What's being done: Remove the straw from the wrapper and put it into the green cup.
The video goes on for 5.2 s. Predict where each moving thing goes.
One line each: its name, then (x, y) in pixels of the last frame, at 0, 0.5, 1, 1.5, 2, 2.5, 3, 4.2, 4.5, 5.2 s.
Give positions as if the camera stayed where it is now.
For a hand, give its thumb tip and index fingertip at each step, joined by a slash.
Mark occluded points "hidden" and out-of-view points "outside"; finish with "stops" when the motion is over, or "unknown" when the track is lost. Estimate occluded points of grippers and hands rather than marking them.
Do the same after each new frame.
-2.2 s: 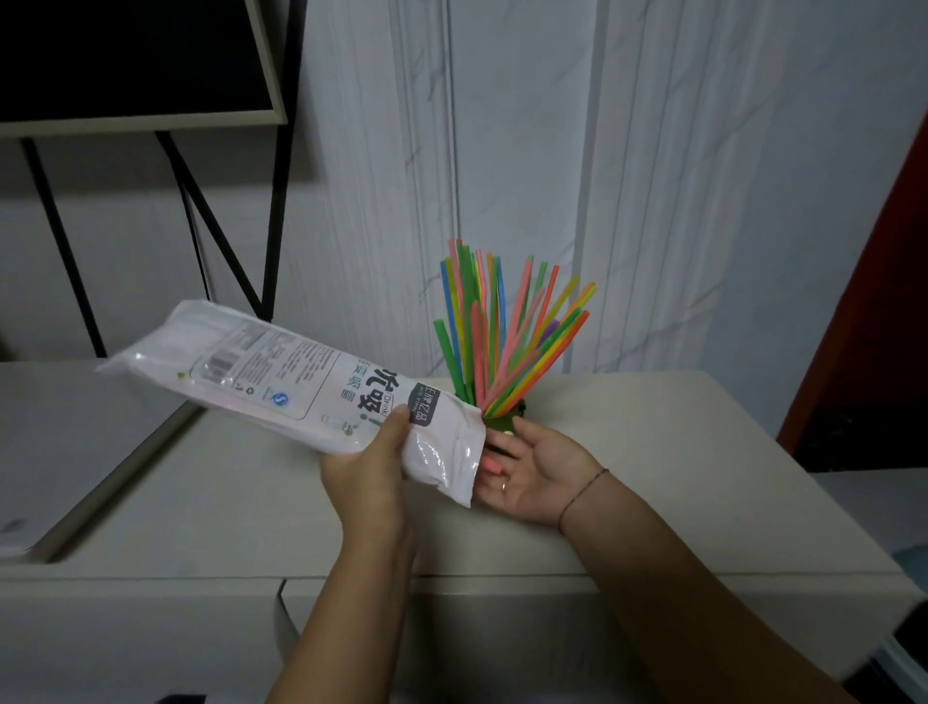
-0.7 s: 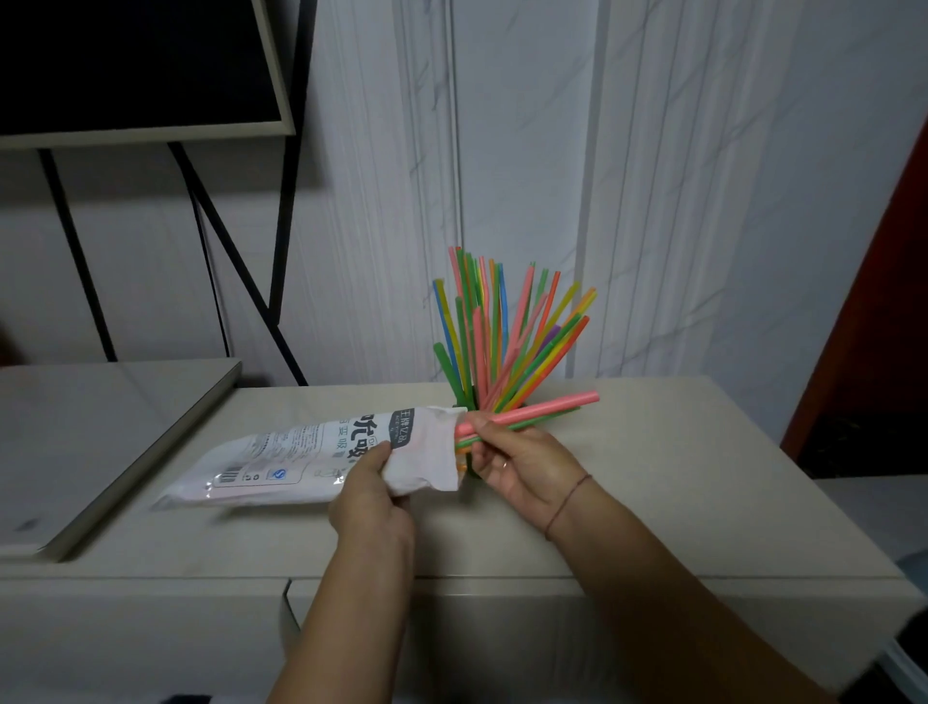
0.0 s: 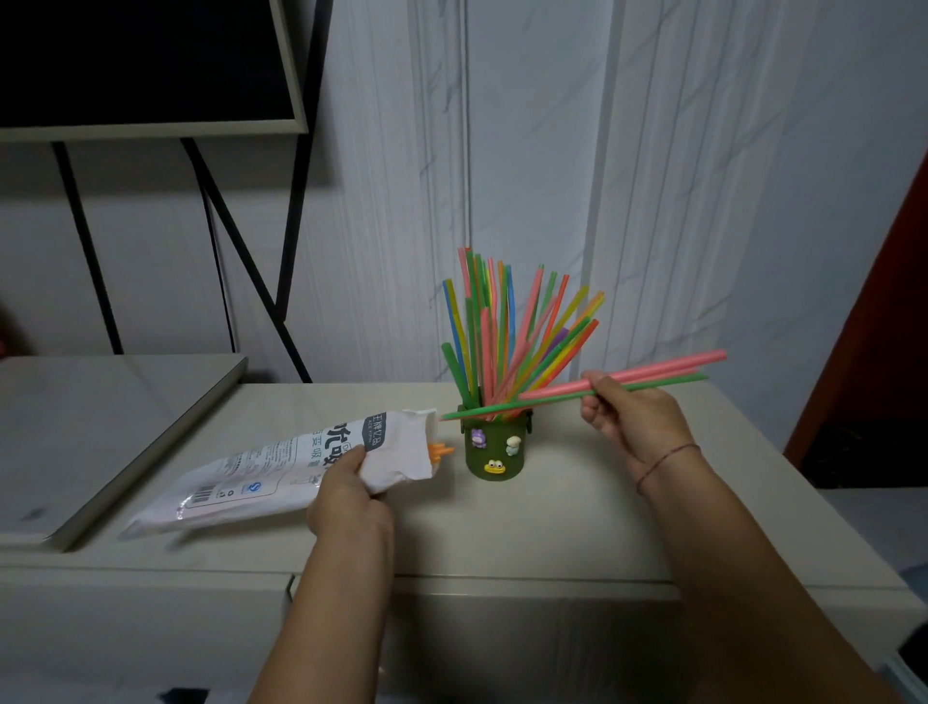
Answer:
white plastic straw wrapper: (290, 469) (296, 468) (312, 465) (323, 462) (302, 442) (314, 374) (303, 459) (331, 459) (294, 474) (298, 479)
bunch of pink and green straws: (594, 386) (618, 375) (557, 370) stops
bunch of yellow and orange straws: (439, 453) (443, 454) (456, 452) (466, 454) (469, 466) (489, 478) (479, 456) (508, 425) (519, 422) (548, 410)
left hand: (370, 447)/(348, 443) (373, 445)/(352, 442) (387, 443)/(368, 440) (396, 443)/(373, 441) (392, 438)/(363, 436) (419, 407)/(371, 397) (380, 439)/(358, 440) (399, 439)/(381, 433) (369, 442)/(352, 439) (372, 444)/(353, 444)
right hand: (586, 371)/(584, 377) (606, 359)/(603, 363) (535, 375)/(531, 388) (504, 406)/(517, 402) (493, 448)/(488, 471) (466, 449)/(450, 461) (479, 442)/(481, 447) (479, 422)/(479, 422) (525, 400)/(524, 406) (498, 408)/(494, 413)

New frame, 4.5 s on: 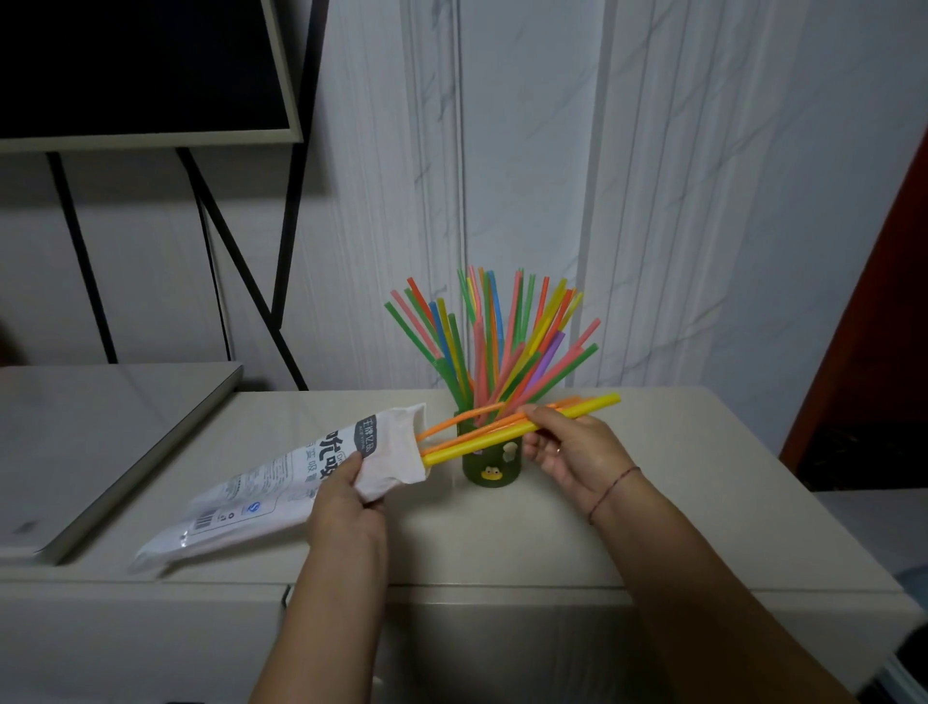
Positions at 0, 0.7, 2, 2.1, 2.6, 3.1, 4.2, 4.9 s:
white plastic straw wrapper: (290, 483) (294, 488) (271, 499) (274, 498) (287, 492) (288, 488) (309, 400) (308, 469)
bunch of yellow and orange straws: (515, 430) (543, 417) (558, 365) (550, 367) (536, 370) (529, 363) stops
bunch of purple and orange straws: hidden hidden hidden hidden hidden hidden (479, 502) (472, 452)
pair of green and red straws: hidden hidden hidden hidden hidden hidden (474, 525) (474, 486)
left hand: (365, 450)/(348, 448) (369, 452)/(350, 452) (354, 458)/(338, 461) (355, 457)/(343, 455) (364, 455)/(347, 455) (367, 457)/(351, 459) (405, 423)/(368, 419) (373, 449)/(354, 449)
right hand: (520, 407)/(519, 413) (494, 415)/(490, 420) (522, 381)/(521, 396) (511, 390)/(513, 406) (525, 382)/(530, 396) (520, 424)/(515, 433) (466, 462)/(446, 477) (478, 441)/(472, 441)

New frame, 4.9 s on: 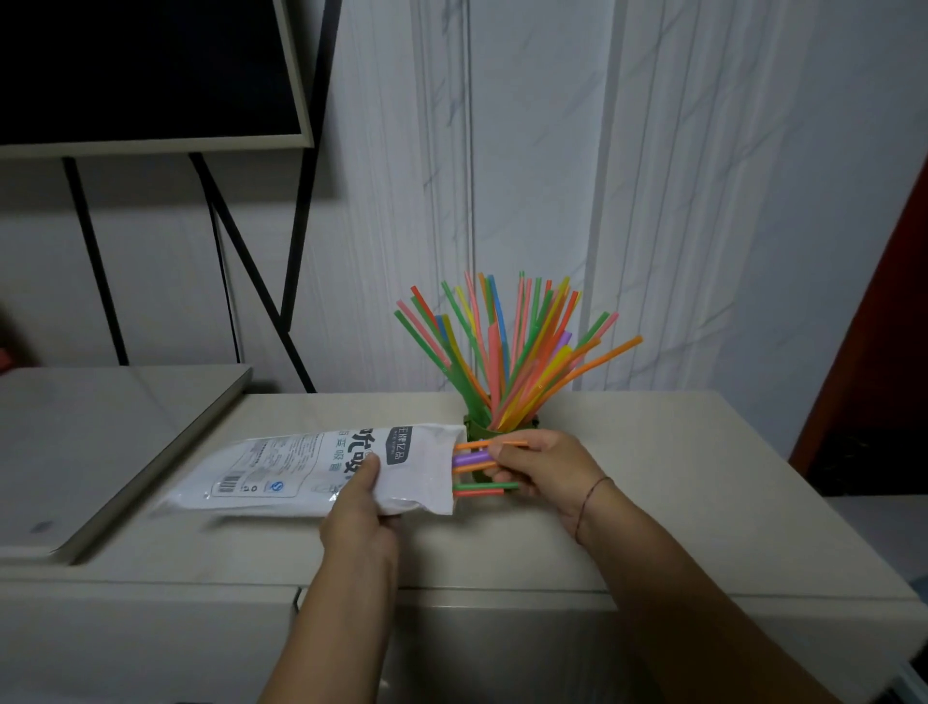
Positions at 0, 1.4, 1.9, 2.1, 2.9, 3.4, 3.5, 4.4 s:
white plastic straw wrapper: (319, 472) (359, 472) (322, 480) (324, 481) (343, 473) stops
bunch of purple and orange straws: (483, 456) (556, 408) (623, 382) (622, 375) (580, 359) (546, 378) (542, 384) (534, 393)
pair of green and red straws: (484, 489) (507, 497) (473, 482) (474, 482) (488, 475) stops
left hand: (384, 452)/(364, 452) (418, 456)/(402, 451) (378, 460)/(368, 454) (380, 460)/(366, 456) (394, 452)/(381, 452) (398, 448)/(384, 446) stops
right hand: (488, 444)/(482, 444) (502, 420)/(498, 421) (598, 370)/(594, 372) (591, 369)/(589, 364) (552, 359)/(549, 367) (512, 389)/(514, 400) (505, 396)/(508, 403) (496, 405)/(497, 398)

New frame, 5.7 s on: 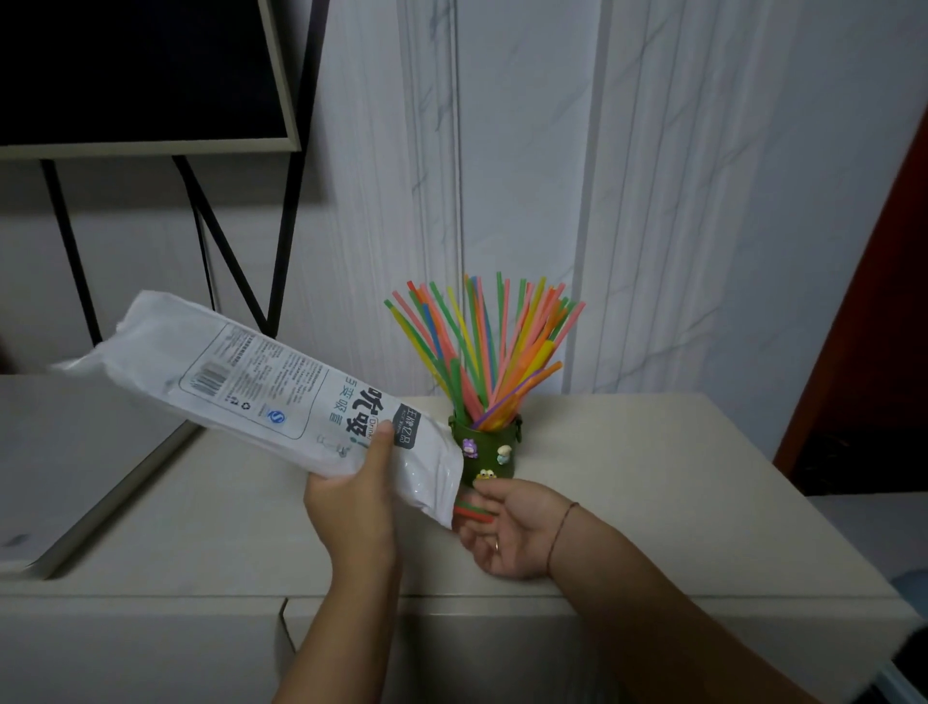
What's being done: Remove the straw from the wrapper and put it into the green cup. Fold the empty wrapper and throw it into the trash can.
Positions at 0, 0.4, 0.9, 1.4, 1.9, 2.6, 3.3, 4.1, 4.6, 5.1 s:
white plastic straw wrapper: (276, 399) (282, 477) (317, 476) (305, 478) (327, 481) (336, 478) (337, 478) (366, 507) (357, 517) (370, 581)
pair of green and red straws: (474, 514) (471, 466) (518, 448) (593, 399) (560, 379) (524, 383) (523, 373) hidden hidden hidden
left hand: (386, 420)/(355, 415) (339, 460)/(326, 458) (357, 465)/(346, 457) (349, 463)/(334, 461) (368, 467)/(357, 460) (377, 459)/(363, 456) (375, 466)/(368, 461) (365, 530)/(388, 506) (309, 522)/(332, 516) (287, 539)/(324, 502)
right hand: (470, 485)/(453, 499) (494, 455)/(494, 454) (466, 449)/(461, 445) (583, 382)/(579, 382) (538, 378)/(534, 380) (491, 397)/(489, 403) (477, 412)/(490, 415) (409, 468)/(387, 476) (393, 479)/(383, 475) (415, 465)/(386, 471)

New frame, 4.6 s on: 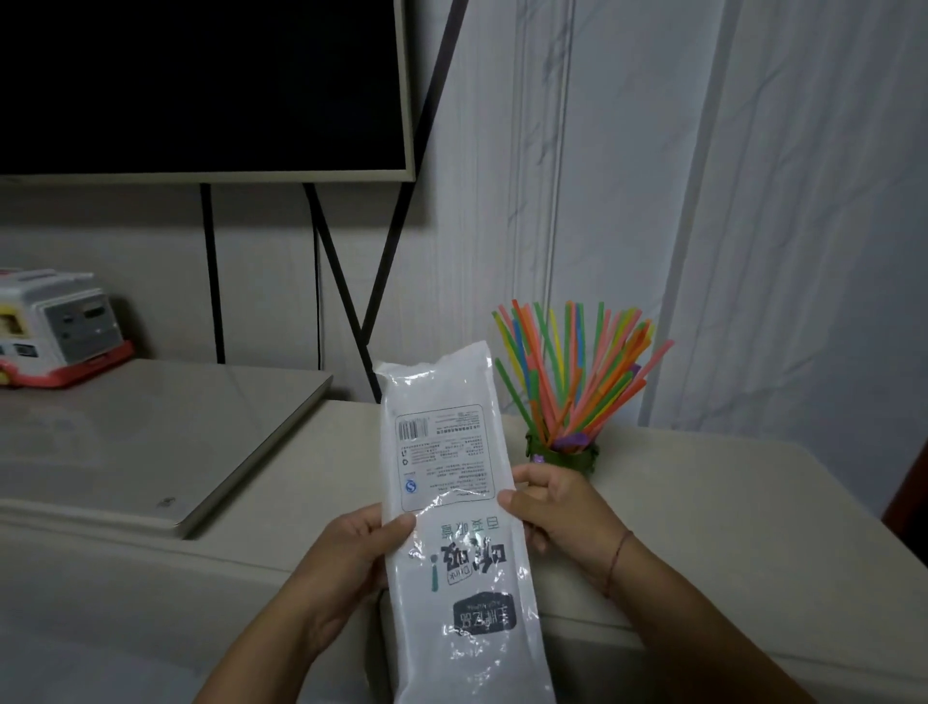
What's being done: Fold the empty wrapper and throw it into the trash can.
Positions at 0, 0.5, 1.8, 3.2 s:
white plastic straw wrapper: (458, 523) (472, 584) outside outside
left hand: (416, 520)/(433, 518) (399, 533)/(429, 504) (867, 603)/(860, 583) outside
right hand: (495, 491)/(486, 486) (515, 481)/(492, 483) outside outside

